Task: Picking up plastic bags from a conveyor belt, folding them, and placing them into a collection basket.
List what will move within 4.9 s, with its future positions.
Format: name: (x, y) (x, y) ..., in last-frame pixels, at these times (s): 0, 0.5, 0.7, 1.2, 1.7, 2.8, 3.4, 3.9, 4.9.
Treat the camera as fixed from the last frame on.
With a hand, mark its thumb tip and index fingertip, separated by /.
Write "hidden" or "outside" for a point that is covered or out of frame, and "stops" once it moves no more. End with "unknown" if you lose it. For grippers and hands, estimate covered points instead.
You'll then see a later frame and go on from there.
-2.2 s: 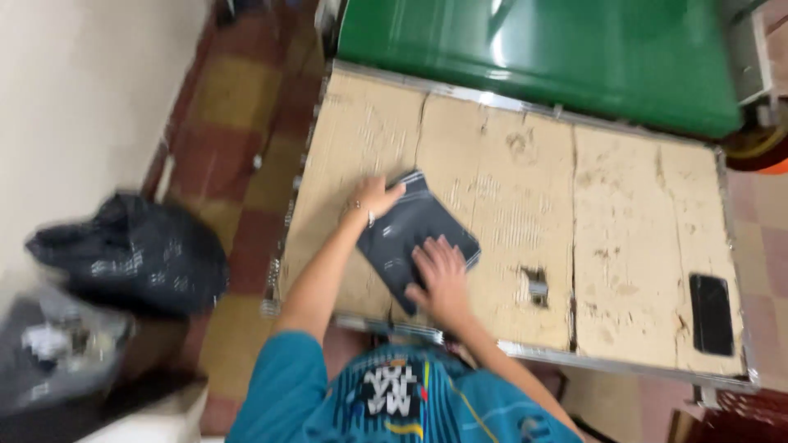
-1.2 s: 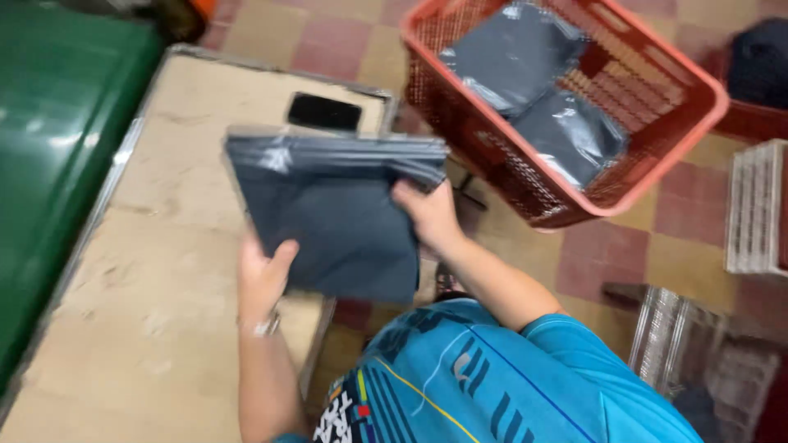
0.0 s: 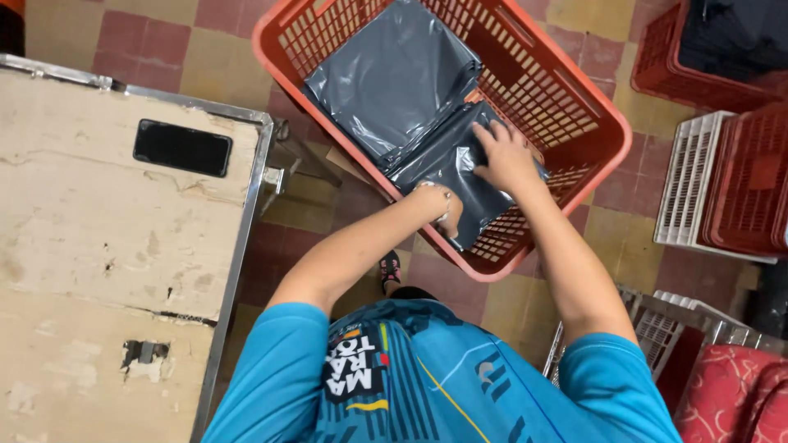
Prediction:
left hand: (454, 236)/(436, 228) (486, 271)/(475, 258) (496, 251)/(490, 235) (274, 358)/(276, 349) outside outside outside unknown
right hand: (477, 171)/(474, 125) (463, 173)/(456, 119) (461, 165)/(455, 108) (345, 205)/(325, 155) (110, 352)/(81, 334) outside (71, 365)/(80, 369) outside (73, 419)/(37, 415)

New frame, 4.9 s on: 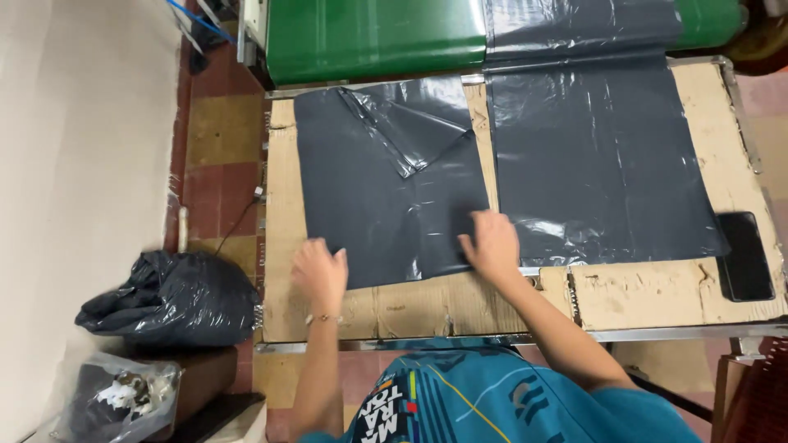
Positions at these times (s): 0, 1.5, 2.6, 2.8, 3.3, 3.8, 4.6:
black plastic bag: (392, 185) (400, 227) (399, 246) (408, 262) (388, 248) (383, 253) (383, 253)
black plastic bag: (597, 135) (597, 135) (597, 135) (597, 135) (597, 135) (657, 144) (666, 151)
left hand: (344, 253)/(326, 244) (317, 197)/(315, 192) (381, 323)/(368, 319) (364, 248)/(377, 266) (355, 240)/(339, 225) (576, 271)/(565, 234) (575, 269)/(575, 238)
right hand: (463, 239)/(472, 216) (479, 242)/(473, 235) (392, 327)/(384, 300) (430, 315)/(419, 307) (540, 260)/(540, 255) (663, 202)/(688, 203) (668, 193)/(705, 190)

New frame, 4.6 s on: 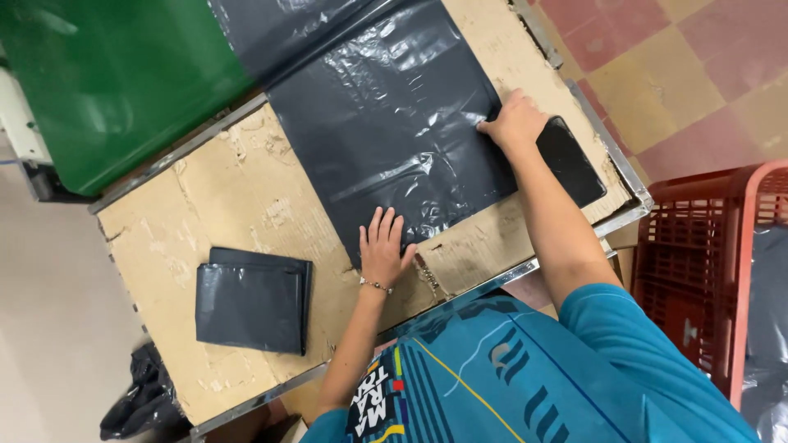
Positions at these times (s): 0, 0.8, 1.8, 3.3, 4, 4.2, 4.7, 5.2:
black plastic bag: (388, 129) (382, 134) (381, 143) (393, 160) (421, 213) (416, 214) (426, 212) (475, 202)
left hand: (415, 245)/(401, 217) (419, 251)/(401, 222) (368, 274)/(369, 269) (314, 177)/(289, 181) (321, 214)/(321, 207) (336, 227)/(311, 220) (434, 297)/(426, 292) (419, 191)/(414, 193)
right hand: (478, 125)/(511, 106) (474, 141)/(504, 113) (461, 164)/(485, 123) (403, 59)/(390, 12) (503, 199)/(485, 201) (510, 216)/(487, 201) (431, 291)/(413, 269) (512, 237)/(497, 236)

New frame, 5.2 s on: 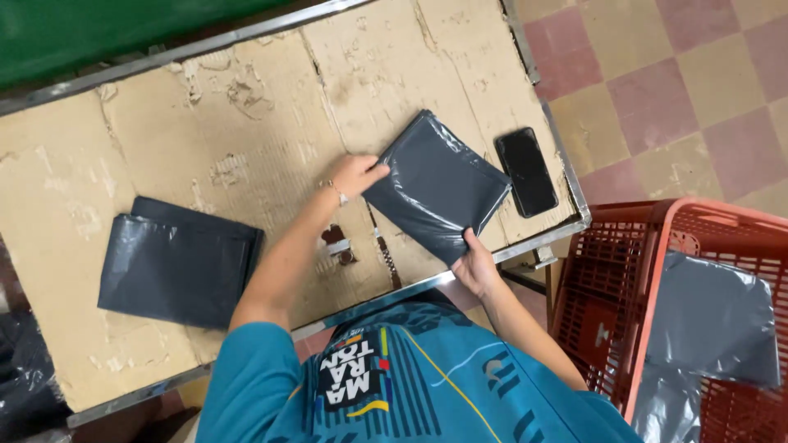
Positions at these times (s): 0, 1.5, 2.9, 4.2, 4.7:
black plastic bag: (179, 263) (193, 261) (157, 294) (640, 410) outside
black plastic bag: (436, 187) (260, 310) (162, 290) (645, 410) outside
left hand: (387, 164)/(380, 167) (139, 242)/(126, 243) (149, 259)/(134, 241) (449, 332)/(454, 317) (328, 350)/(328, 332)
right hand: (465, 226)/(450, 224) (320, 269)/(324, 234) (189, 311)/(200, 238) (629, 429)/(629, 435) (597, 378)/(646, 369)

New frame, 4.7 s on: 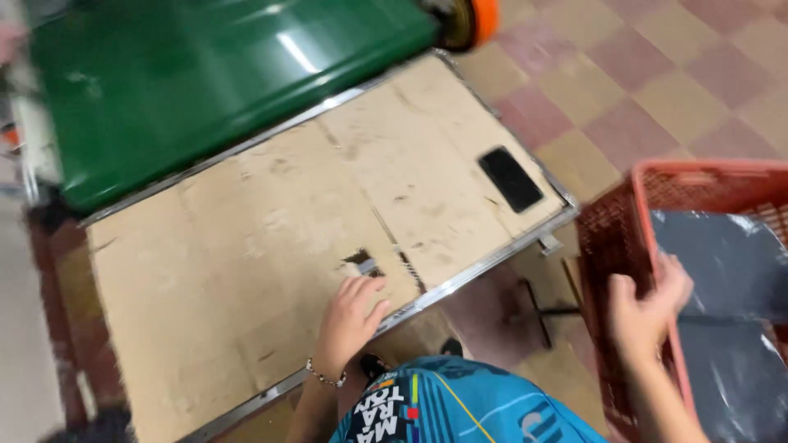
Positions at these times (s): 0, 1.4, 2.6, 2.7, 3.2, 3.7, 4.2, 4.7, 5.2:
black plastic bag: hidden (94, 37) (151, 302) (175, 297) (211, 246) (210, 240) (211, 238) (233, 252) (258, 289)
left hand: (386, 301)/(383, 286) (181, 168)/(188, 174) outside (94, 428)/(99, 428) (176, 341)/(169, 364) (191, 358)/(181, 357) (228, 276)/(205, 269) (184, 260)/(207, 249) (180, 303)/(176, 296)
right hand: (622, 283)/(656, 259) (326, 97)/(322, 108) (291, 283)/(292, 285) (322, 287)/(316, 286) (290, 231)/(307, 219) (319, 245)/(327, 243) (285, 195)/(284, 171) (249, 175)/(246, 166) (331, 273)/(319, 271)

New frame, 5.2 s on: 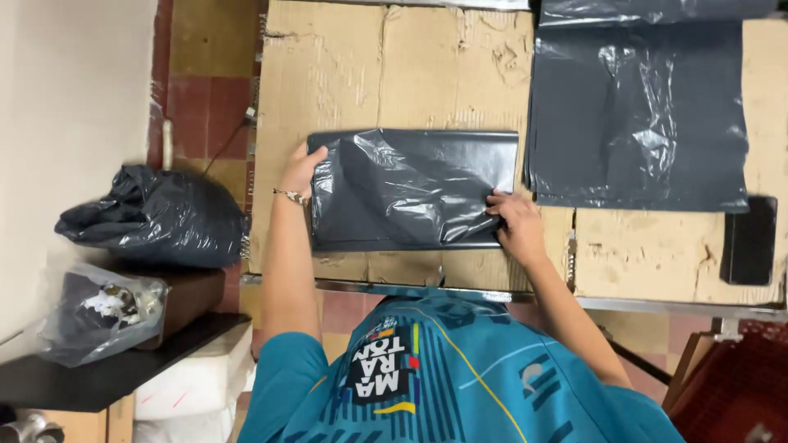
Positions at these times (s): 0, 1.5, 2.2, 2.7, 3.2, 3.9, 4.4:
black plastic bag: (412, 190) (430, 215) (394, 207) stops
black plastic bag: (638, 108) (638, 108) (618, 54) (664, 38) (667, 56) (668, 82) (670, 280)
left hand: (319, 146)/(317, 135) (364, 183)/(370, 191) (518, 205)/(522, 172) (577, 219)/(573, 172) (559, 184)/(565, 163) (615, 209)/(613, 206) outside
right hand: (495, 222)/(488, 214) (461, 250)/(450, 245) (701, 144)/(736, 140) (729, 125)/(720, 127) (761, 90)/outside (595, 235)/(590, 224) (766, 307)/(763, 297)

